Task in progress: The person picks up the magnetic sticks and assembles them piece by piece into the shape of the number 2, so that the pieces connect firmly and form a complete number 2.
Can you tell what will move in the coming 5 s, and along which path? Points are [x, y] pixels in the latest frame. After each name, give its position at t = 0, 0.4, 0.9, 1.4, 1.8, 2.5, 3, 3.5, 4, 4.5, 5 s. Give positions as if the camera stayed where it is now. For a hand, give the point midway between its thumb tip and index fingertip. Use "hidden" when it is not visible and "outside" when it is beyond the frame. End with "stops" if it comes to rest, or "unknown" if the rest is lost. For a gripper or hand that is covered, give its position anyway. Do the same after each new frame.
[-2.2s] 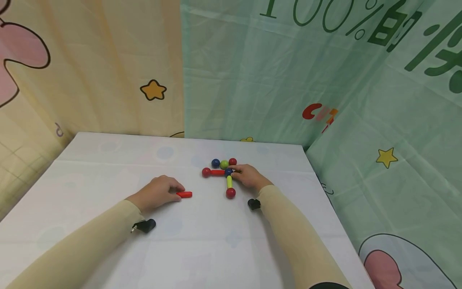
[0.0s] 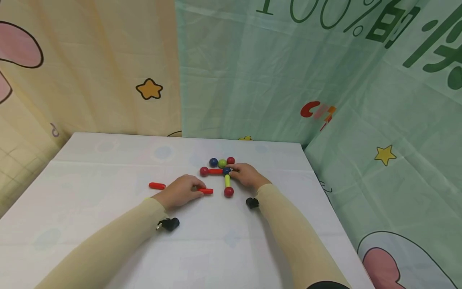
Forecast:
red magnetic stick: [206, 191] [211, 192] [214, 192] stops
left hand: [203, 193] [208, 194] [212, 194] stops
right hand: [226, 171] [225, 171] [226, 171] [225, 171] [225, 171] [225, 171] [226, 171] [227, 178] [226, 192] stops

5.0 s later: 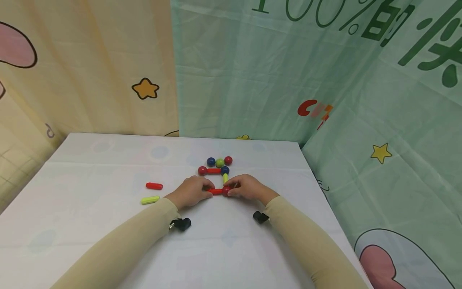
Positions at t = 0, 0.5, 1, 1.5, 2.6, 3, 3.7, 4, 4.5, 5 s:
blue magnetic ball: [211, 161] [211, 161] [211, 161] [211, 161] [211, 161] [211, 161] [206, 158] [203, 159] [198, 172] [192, 184]
left hand: [212, 194] [211, 185] [202, 162] [207, 161] [209, 161] [209, 161] [203, 158] [202, 160] [196, 173] [191, 185]

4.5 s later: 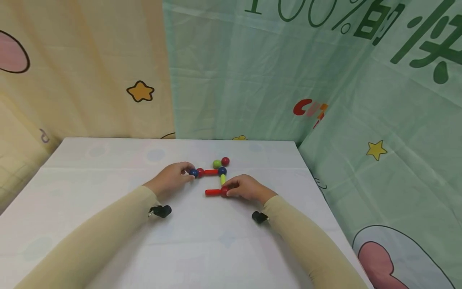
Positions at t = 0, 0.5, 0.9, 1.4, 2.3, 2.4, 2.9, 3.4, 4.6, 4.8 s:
blue magnetic ball: [194, 173] [189, 185] [190, 191] [192, 192] [200, 193] stops
left hand: [193, 175] [188, 187] [188, 193] [190, 194] [199, 195] [199, 195] [199, 195] [199, 194] [171, 186] [159, 188]

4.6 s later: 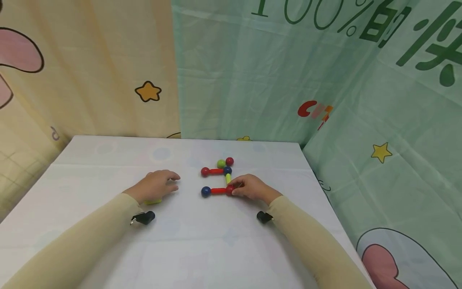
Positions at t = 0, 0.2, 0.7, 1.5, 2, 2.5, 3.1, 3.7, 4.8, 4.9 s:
red magnetic stick: hidden hidden [158, 187] [160, 186] [160, 185] [161, 185] [171, 183] [183, 186] [194, 195] [195, 196]
left hand: [176, 184] [165, 186] [157, 190] [159, 190] [159, 189] [159, 188] [170, 186] [182, 189] [194, 197] [195, 197]

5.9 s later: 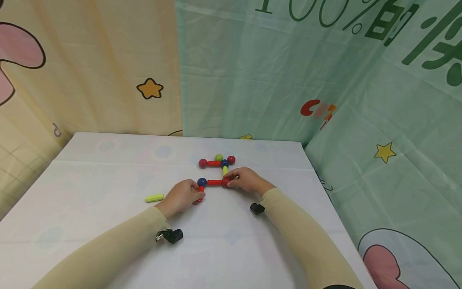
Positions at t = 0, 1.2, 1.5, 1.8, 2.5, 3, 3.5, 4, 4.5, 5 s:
left hand: [199, 194] [199, 195] [199, 195] [198, 194] [198, 182] stops

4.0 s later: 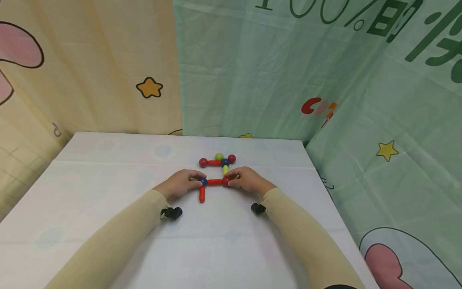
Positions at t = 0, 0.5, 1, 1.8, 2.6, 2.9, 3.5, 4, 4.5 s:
red magnetic ball: [232, 159] [232, 159] [232, 159] [236, 163] [235, 188] [225, 197] [208, 203] [205, 203] [203, 202]
right hand: [224, 182] [225, 178] [231, 157] [234, 163] [233, 190] [223, 199] [205, 205] stops

